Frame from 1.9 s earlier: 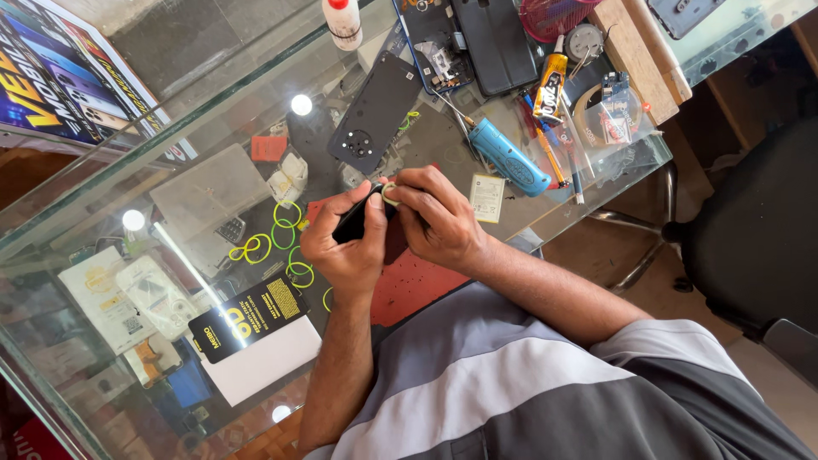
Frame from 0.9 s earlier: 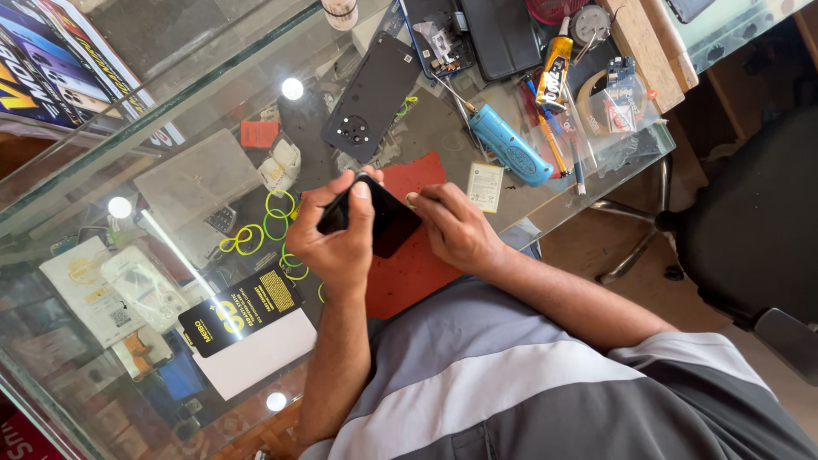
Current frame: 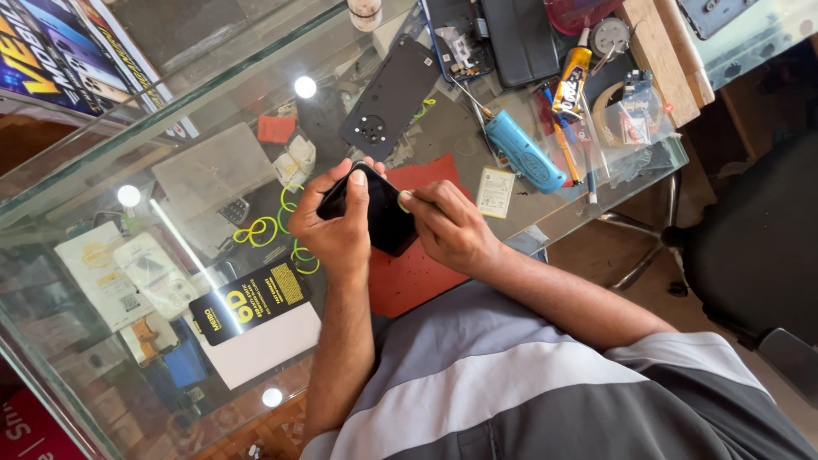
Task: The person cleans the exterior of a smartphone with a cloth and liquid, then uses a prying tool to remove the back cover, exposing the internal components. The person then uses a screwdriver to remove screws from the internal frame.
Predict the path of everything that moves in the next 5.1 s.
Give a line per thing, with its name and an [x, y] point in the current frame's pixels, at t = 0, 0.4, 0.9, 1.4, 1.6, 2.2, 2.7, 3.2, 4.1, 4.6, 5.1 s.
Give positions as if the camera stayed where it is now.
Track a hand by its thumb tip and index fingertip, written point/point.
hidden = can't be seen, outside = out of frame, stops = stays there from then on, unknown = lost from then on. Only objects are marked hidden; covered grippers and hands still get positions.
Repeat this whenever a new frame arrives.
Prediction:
black smartphone: [376, 210] [376, 214] [377, 216] [377, 215] [371, 212] [372, 225] [377, 232] [387, 234] stops
light green cleaning cloth: [404, 201] [387, 182] [389, 184] [421, 224] [425, 229] [439, 224] [439, 218] [439, 218] [439, 218] [439, 218] hidden
left hand: [358, 174]/[353, 162] [377, 181]/[367, 170] [379, 180]/[371, 169] [361, 176]/[355, 164] [347, 170]/[339, 160] [351, 193]/[343, 178] [389, 206]/[379, 192] [401, 215]/[394, 198] stops
right hand: [416, 208]/[404, 195] [400, 185]/[390, 173] [401, 183]/[390, 170] [431, 230]/[422, 218] [442, 241]/[424, 229] [431, 223]/[424, 210] [406, 198]/[409, 193] [414, 198]/[426, 195] [462, 190]/[463, 197] [410, 208]/[415, 199] [411, 206]/[422, 194]

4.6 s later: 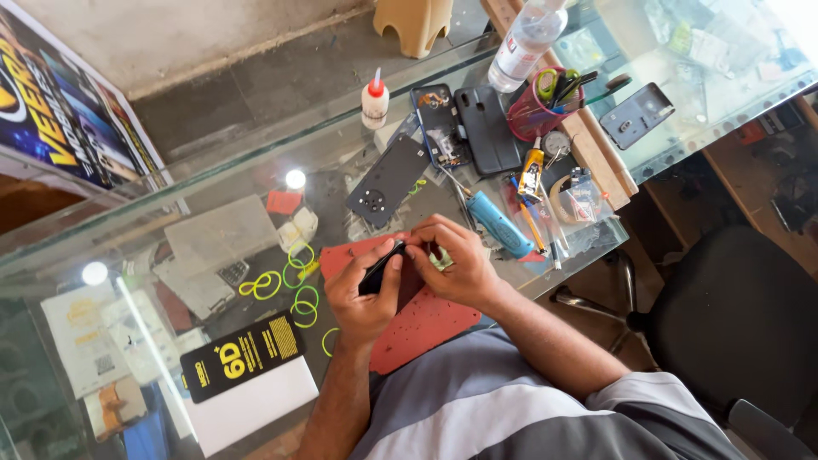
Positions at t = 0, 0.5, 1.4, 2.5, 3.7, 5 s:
right hand: [410, 250]/[415, 241] [409, 251]/[418, 242] [424, 249]/[425, 238] [416, 241]/[420, 234] [418, 246]/[421, 234] [468, 220]/[477, 230]

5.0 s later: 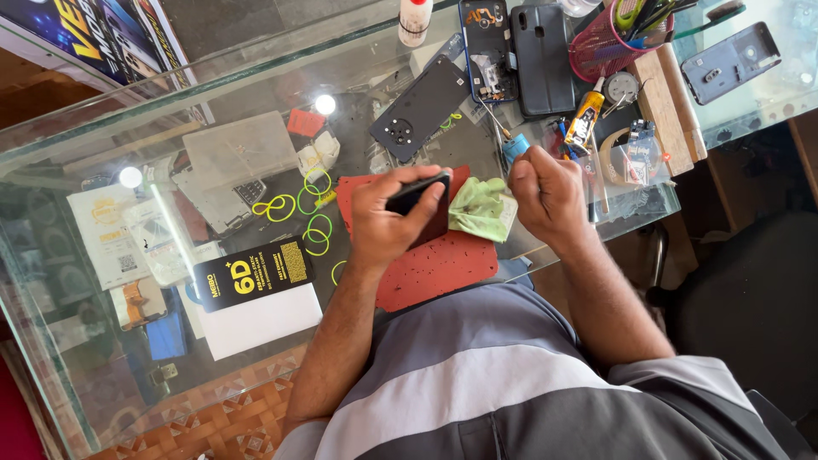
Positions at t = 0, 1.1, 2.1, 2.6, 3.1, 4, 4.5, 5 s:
black smartphone: [418, 207] [375, 211] [366, 212] [368, 214] [379, 214] [384, 213] stops
light green cleaning cloth: [482, 210] [448, 27] [495, 105] [519, 146] outside [485, 40] [494, 139] [473, 146]
small white squeeze bottle with red cap: [414, 18] [429, 9] [518, 148] [491, 107] outside [467, 14] [437, 26] [437, 26]
left hand: [439, 187]/[434, 168] [344, 174]/[335, 166] [330, 177]/[323, 171] [336, 178]/[328, 172] [352, 176]/[345, 168] [361, 177]/[354, 169] [364, 176]/[357, 168] [368, 172]/[361, 167]
right hand: [516, 164]/[524, 177] [417, 22]/outside [503, 163]/[524, 136] [487, 124]/[494, 99] outside [467, 36]/outside [508, 115]/[510, 109] [469, 149]/[470, 140]

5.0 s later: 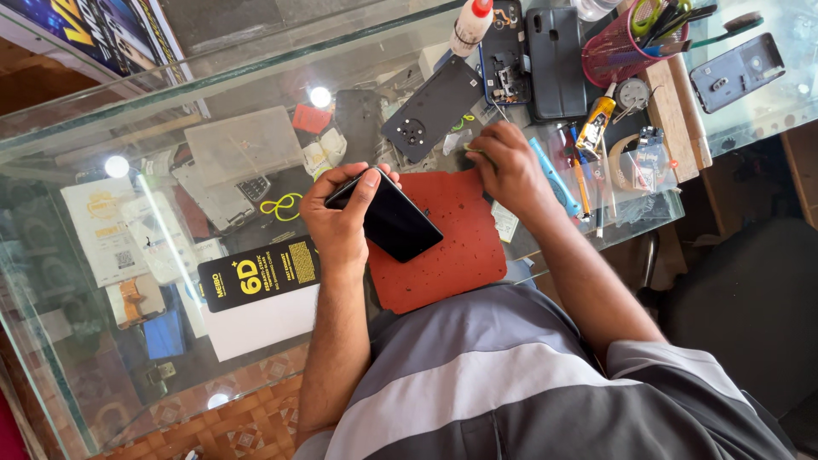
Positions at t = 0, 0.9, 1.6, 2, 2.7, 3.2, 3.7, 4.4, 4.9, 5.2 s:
black smartphone: [391, 215] [389, 214] [376, 215] [378, 217] [407, 248] [406, 245] [406, 247] [411, 238] stops
light green cleaning cloth: [478, 152] [440, 176] [378, 175] [382, 176] hidden hidden hidden [455, 249] [459, 249] [462, 254]
left hand: [373, 174]/[366, 169] [372, 172]/[364, 162] [363, 175]/[355, 164] [364, 172]/[355, 163] [386, 193]/[382, 187] [383, 194]/[382, 190] [386, 193]/[385, 189] stops
right hand: [472, 154]/[474, 145] [425, 168]/[420, 156] [387, 187]/[378, 172] [390, 189]/[380, 173] [408, 205]/[400, 193] [414, 208]/[404, 195] [410, 202]/[401, 188] [466, 262]/[450, 243] [472, 269]/[456, 247] [447, 244]/[430, 217]

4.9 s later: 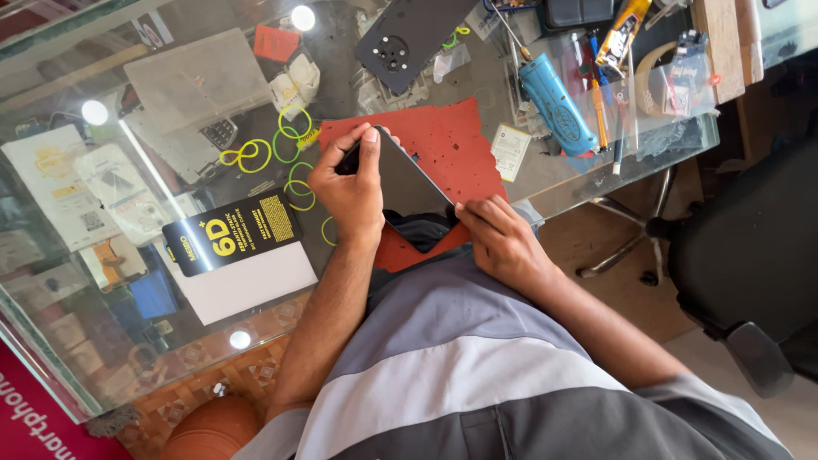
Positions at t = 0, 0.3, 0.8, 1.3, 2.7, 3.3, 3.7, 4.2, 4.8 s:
black smartphone: [404, 192] [403, 192] [392, 189] [388, 202] [380, 200] [388, 197] stops
light green cleaning cloth: [459, 207] [465, 210] [476, 216] [466, 190] hidden [463, 183] [452, 188] [464, 200] [461, 203]
left hand: [371, 134]/[370, 128] [371, 135]/[369, 129] [351, 142]/[349, 133] [348, 157]/[332, 148] [341, 152]/[331, 141] stops
right hand: [474, 227]/[455, 206] [446, 200]/[424, 171] [483, 234]/[471, 216] [464, 207]/[464, 196] [436, 201]/[420, 182] [461, 196]/[460, 186] [454, 207]/[445, 192] stops

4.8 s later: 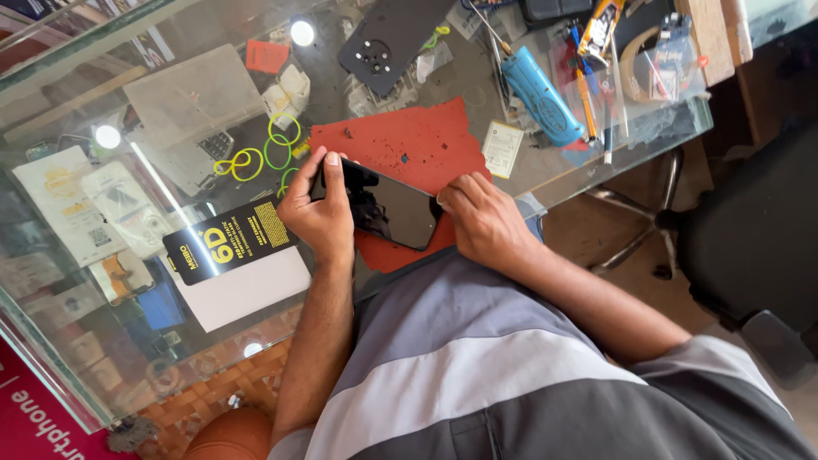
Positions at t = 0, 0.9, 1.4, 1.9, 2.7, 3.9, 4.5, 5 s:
black smartphone: [378, 204] [379, 203] [379, 201] [364, 215] [376, 269] [395, 254] [389, 290] [393, 301]
light green cleaning cloth: [441, 199] [469, 193] [485, 190] [491, 218] stops
left hand: [332, 155]/[324, 144] [334, 156]/[326, 145] [326, 161]/[320, 150] [265, 191]/[259, 174] [315, 278]/[293, 263] [386, 262]/[341, 210] [399, 275]/[376, 248] [424, 295]/[396, 269]
right hand: [449, 205]/[435, 192] [420, 196]/[406, 181] [476, 189]/[469, 176] [464, 226]/[460, 188] [468, 222]/[469, 220] [442, 253]/[435, 222] [469, 245]/[471, 237] [444, 255]/[463, 249]

